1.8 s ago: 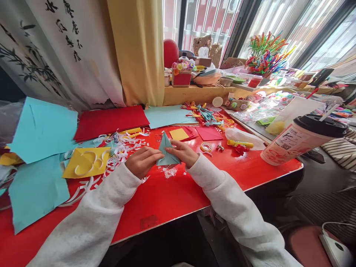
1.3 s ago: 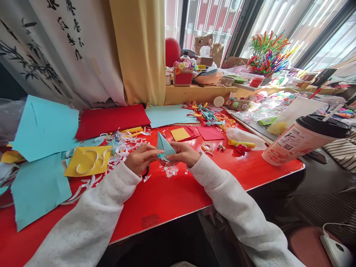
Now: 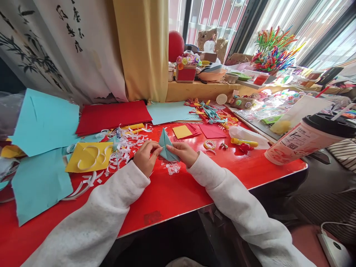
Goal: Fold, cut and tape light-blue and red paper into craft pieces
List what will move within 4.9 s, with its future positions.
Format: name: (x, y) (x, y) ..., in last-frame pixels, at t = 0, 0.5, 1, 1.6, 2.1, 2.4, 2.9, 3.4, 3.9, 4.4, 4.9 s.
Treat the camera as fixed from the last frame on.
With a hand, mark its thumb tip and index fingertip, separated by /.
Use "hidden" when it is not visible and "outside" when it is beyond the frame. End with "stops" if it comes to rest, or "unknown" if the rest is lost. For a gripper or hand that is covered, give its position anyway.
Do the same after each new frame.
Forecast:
folded light-blue paper piece: (166, 147) (166, 148) (165, 143) (166, 145) (166, 147) (165, 147) (163, 151) (160, 155) (164, 156) (164, 158) (165, 147)
left hand: (161, 148)/(161, 151) (161, 149)/(162, 148) (164, 151)/(159, 141) (168, 154)/(164, 152) (170, 158)/(168, 154) (159, 145)/(158, 145) (154, 142)/(151, 135) (161, 149)/(159, 141) (161, 149)/(164, 146) (165, 152)/(164, 148) (160, 148)/(160, 140)
right hand: (167, 146)/(163, 152) (165, 148)/(161, 152) (165, 147)/(165, 153) (166, 148)/(166, 149) (166, 149)/(167, 149) (167, 149)/(167, 148) (166, 151)/(167, 150) (162, 154)/(162, 157) (165, 150)/(164, 153) (166, 147)/(164, 151) (166, 150)/(165, 145)

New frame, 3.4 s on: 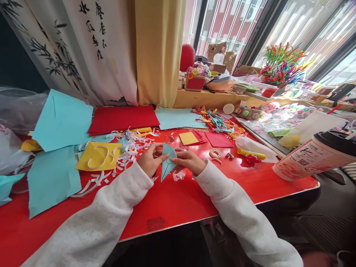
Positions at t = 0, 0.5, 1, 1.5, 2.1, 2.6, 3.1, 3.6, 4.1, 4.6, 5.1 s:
folded light-blue paper piece: (168, 160) (172, 161) (172, 164) (173, 152) (178, 145) (165, 147) (165, 145) (165, 145) (166, 147) (167, 148) (169, 148)
left hand: (169, 154)/(167, 146) (170, 154)/(172, 152) (173, 158)/(172, 153) (169, 153)/(168, 145) (170, 153)/(171, 150) (166, 147)/(163, 148) (169, 152)/(164, 149) (171, 156)/(167, 150) (172, 157)/(168, 154) (172, 159)/(170, 152) (170, 153)/(170, 154)
right hand: (171, 159)/(170, 163) (174, 156)/(172, 158) (174, 153)/(172, 157) (174, 156)/(173, 150) (179, 148)/(179, 150) (178, 155)/(172, 149) (172, 155)/(171, 155) (172, 154)/(170, 154) (170, 155)/(172, 154) (170, 155)/(175, 155) (171, 156)/(174, 141)

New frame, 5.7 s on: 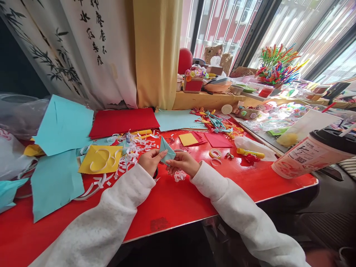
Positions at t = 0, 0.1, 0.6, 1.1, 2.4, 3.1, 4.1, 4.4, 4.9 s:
folded light-blue paper piece: (166, 151) (164, 150) (164, 150) (168, 151) (174, 157) (174, 157) (172, 163) (170, 165) (173, 168)
left hand: (167, 150)/(166, 155) (166, 150)/(165, 154) (165, 150)/(164, 153) (168, 153)/(167, 154) (169, 154)/(169, 148) (167, 151)/(168, 150) (167, 153)/(165, 156) (164, 152)/(161, 161) (166, 154)/(165, 159)
right hand: (167, 162)/(168, 163) (168, 162)/(169, 163) (166, 163)/(169, 165) (172, 154)/(175, 158) (176, 154)/(173, 150) (178, 153)/(173, 152) (172, 161)/(168, 159) (171, 162)/(168, 163) (169, 163)/(170, 168)

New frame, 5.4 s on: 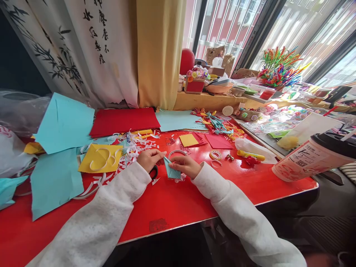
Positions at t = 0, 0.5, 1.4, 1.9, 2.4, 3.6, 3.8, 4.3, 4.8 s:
folded light-blue paper piece: (172, 169) (172, 170) (174, 170) (173, 171) (172, 167) (171, 157) (171, 153) (171, 161) (173, 162)
left hand: (166, 153)/(165, 159) (169, 156)/(167, 156) (168, 154)/(167, 159) (167, 153)/(165, 161) (168, 153)/(165, 158) (172, 157)/(169, 151) (173, 159)/(171, 153) (171, 160)/(174, 155) (172, 161)/(174, 158)
right hand: (169, 165)/(168, 167) (170, 163)/(170, 168) (171, 165)/(168, 167) (169, 166)/(170, 170) (170, 163)/(172, 167) (174, 157)/(175, 158) (176, 155)/(178, 152) (178, 159)/(183, 156) (175, 158)/(172, 160)

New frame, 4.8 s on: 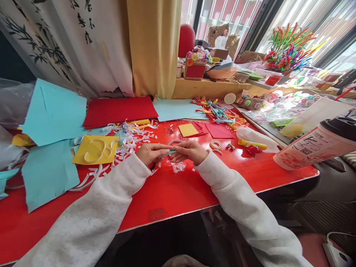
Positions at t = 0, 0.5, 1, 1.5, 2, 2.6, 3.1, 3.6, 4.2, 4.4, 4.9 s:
folded light-blue paper piece: (171, 152) (168, 152) (167, 144) (165, 144) (162, 147) (161, 145) (158, 144) (158, 142) (160, 145) (160, 145) (165, 155)
left hand: (170, 151)/(172, 148) (169, 149)/(168, 148) (167, 146)/(163, 135) (167, 146)/(165, 142) (166, 144)/(163, 145) (164, 141)/(162, 141) (160, 138)/(157, 139) (159, 137)/(157, 137) (164, 141)/(161, 142) (164, 141)/(161, 142) (169, 151)/(167, 150)
right hand: (173, 147)/(170, 150) (170, 150)/(169, 154) (171, 151)/(167, 153) (169, 153)/(166, 157) (167, 158)/(163, 162) (168, 157)/(163, 158) (168, 160)/(161, 158) (169, 154)/(167, 160) (166, 157)/(165, 161) (166, 156)/(165, 160) (174, 141)/(174, 147)

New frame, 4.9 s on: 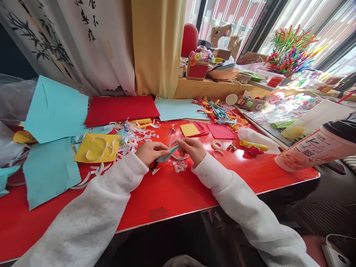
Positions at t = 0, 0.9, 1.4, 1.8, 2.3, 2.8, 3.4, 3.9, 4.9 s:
folded light-blue paper piece: (167, 154) (173, 150) (174, 149) (175, 150) (169, 156) (168, 157) (185, 134) (183, 136) (180, 147)
left hand: (172, 151)/(170, 150) (176, 157)/(176, 153) (176, 158)/(174, 158) (174, 154)/(170, 159) (170, 144)/(166, 147) (165, 142)/(159, 147) (183, 133)/(180, 134) (183, 138)/(179, 135) (185, 140)/(178, 141)
right hand: (178, 141)/(177, 146) (174, 146)/(170, 151) (174, 145)/(172, 151) (174, 146)/(173, 152) (167, 159)/(167, 162) (167, 162)/(166, 164) (184, 138)/(180, 139) (183, 140)/(179, 137) (179, 149)/(174, 152)

